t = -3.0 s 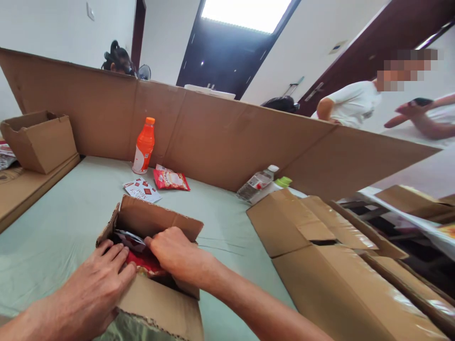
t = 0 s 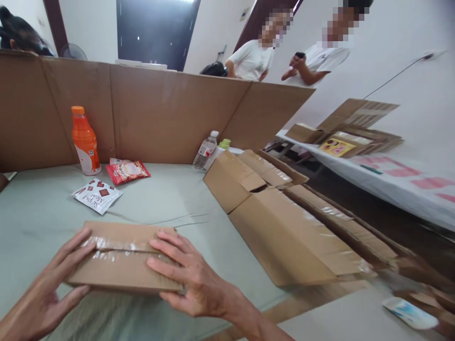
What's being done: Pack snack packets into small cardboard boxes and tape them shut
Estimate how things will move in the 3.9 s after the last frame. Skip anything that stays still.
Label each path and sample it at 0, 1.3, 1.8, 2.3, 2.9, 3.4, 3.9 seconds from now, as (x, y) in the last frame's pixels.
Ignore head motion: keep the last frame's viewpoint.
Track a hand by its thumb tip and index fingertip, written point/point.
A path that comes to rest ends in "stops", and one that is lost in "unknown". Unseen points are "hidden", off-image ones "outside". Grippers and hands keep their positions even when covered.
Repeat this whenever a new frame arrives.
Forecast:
small cardboard box with tape strips: (122, 258) (205, 187) (205, 187) (205, 187) (205, 187) (205, 187) hidden
small cardboard box with torn flaps: outside outside outside (107, 271) (96, 267) stops
red snack packet: (128, 171) (128, 171) (128, 171) (128, 171) (128, 171) (140, 184) (215, 172)
left hand: (83, 281)/(94, 246) outside outside outside/(35, 329) (82, 218)/(77, 211) (83, 220)/(79, 214) unknown

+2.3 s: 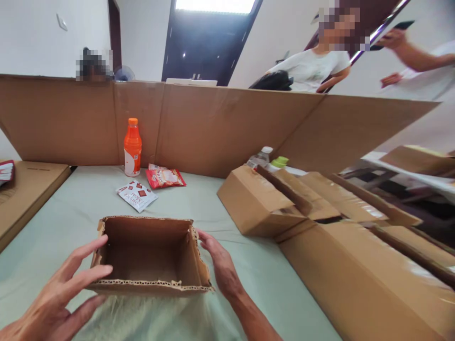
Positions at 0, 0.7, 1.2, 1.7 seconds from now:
small cardboard box with torn flaps: (151, 256) (144, 248) stops
red snack packet: (166, 178) (166, 178) (179, 187) (289, 178)
left hand: (91, 296)/(107, 276) (123, 209)/(119, 202) (123, 211)/(120, 205) unknown
right hand: (205, 240)/(192, 232) (172, 201)/(168, 185) (183, 189)/(181, 188) (277, 182)/(275, 170)

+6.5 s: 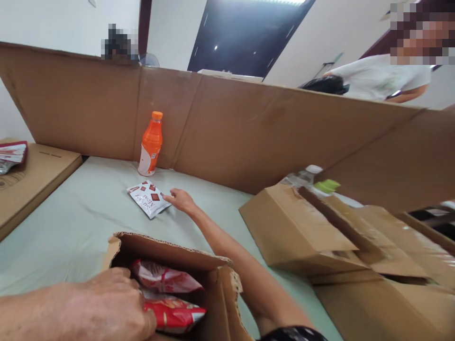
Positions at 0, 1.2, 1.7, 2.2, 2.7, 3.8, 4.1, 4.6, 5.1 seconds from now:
small cardboard box with torn flaps: hidden (172, 274) (171, 272) (159, 277) (158, 275) (188, 286) (304, 324) (373, 321) (371, 332)
white snack packet with brown squares: (149, 198) (164, 278) (156, 270) (161, 274) (161, 274) hidden hidden hidden hidden
red snack packet: hidden (166, 311) (167, 311) (155, 307) hidden hidden hidden hidden hidden
right hand: (163, 198)/(165, 197) (190, 277)/(181, 273) (179, 279)/(175, 281) (210, 272)/(191, 271) (234, 283)/(218, 270) outside/(246, 312) outside outside outside

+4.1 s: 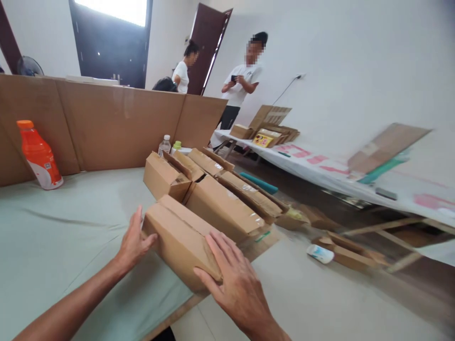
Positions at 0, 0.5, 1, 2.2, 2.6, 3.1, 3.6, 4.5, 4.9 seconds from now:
small cardboard box with torn flaps: (183, 239) (199, 215) (200, 221) (200, 221) (200, 221) (200, 221) (200, 221) (200, 221) (196, 217)
left hand: (153, 233)/(143, 205) (184, 257)/(183, 234) (137, 326)/(152, 291) outside outside outside outside outside (115, 340)/(123, 326)
right hand: (199, 263)/(205, 233) (205, 239)/(227, 217) (157, 295)/(146, 282) (152, 298)/(147, 285) (153, 297)/(148, 283) (153, 295)/(148, 282) (153, 299)/(147, 286) (180, 305)/(172, 295) (210, 230)/(214, 218)

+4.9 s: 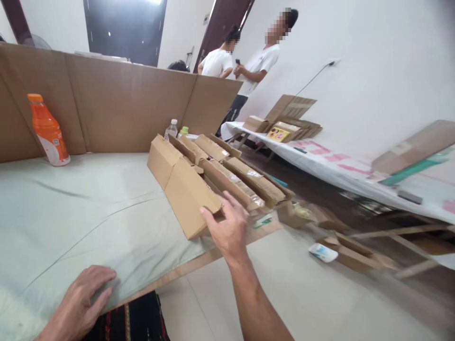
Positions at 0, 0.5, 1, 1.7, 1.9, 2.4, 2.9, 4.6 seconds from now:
small cardboard box with tape strips: (165, 159) (165, 159) (165, 159) (165, 159) (165, 159) (165, 159) (165, 159) (129, 186)
small cardboard box with torn flaps: (193, 197) (108, 237) (119, 268) (114, 271) (111, 269) (106, 261) (67, 254) hidden
white snack packet with brown squares: hidden (97, 221) (79, 240) (91, 254) (89, 255) (129, 169) (113, 151) (87, 145)
red snack packet: hidden (91, 248) (86, 267) (88, 283) (85, 280) (82, 219) (92, 175) (68, 159)
small pink and white snack packet: hidden (97, 234) (80, 254) (86, 266) (86, 267) (76, 207) (108, 157) (78, 147)
left hand: (108, 286)/(116, 278) (54, 278)/(31, 229) (50, 305)/(37, 242) (54, 317)/(36, 245) (51, 316)/(37, 244) (53, 303)/(32, 237) outside (24, 237)/outside
right hand: (204, 204)/(210, 195) (130, 291)/(114, 268) (96, 272)/(79, 247) (104, 265)/(104, 269) (98, 264)/(105, 271) (112, 199)/(112, 205) (99, 164)/(105, 169) (138, 186)/(135, 188)

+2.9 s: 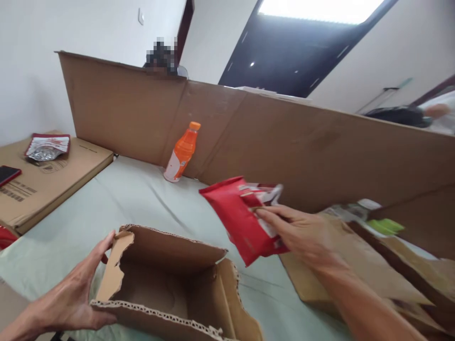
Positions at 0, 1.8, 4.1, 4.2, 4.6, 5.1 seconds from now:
small cardboard box with tape strips: (320, 275) (292, 268) hidden (171, 150) stops
small cardboard box with torn flaps: (174, 284) hidden (126, 123) stops
white snack packet with brown squares: hidden (302, 251) (207, 180) stops
white snack packet with brown squares: (264, 194) (214, 165) stops
red snack packet: (238, 218) (215, 184) hidden hidden hidden hidden
small pink and white snack packet: (257, 201) (204, 165) stops
left hand: (111, 305)/(109, 234) (154, 241)/(147, 197) unknown
right hand: (246, 205)/(243, 211) (345, 302)/(322, 292) (247, 247)/(237, 243) (277, 268)/(263, 261) outside outside

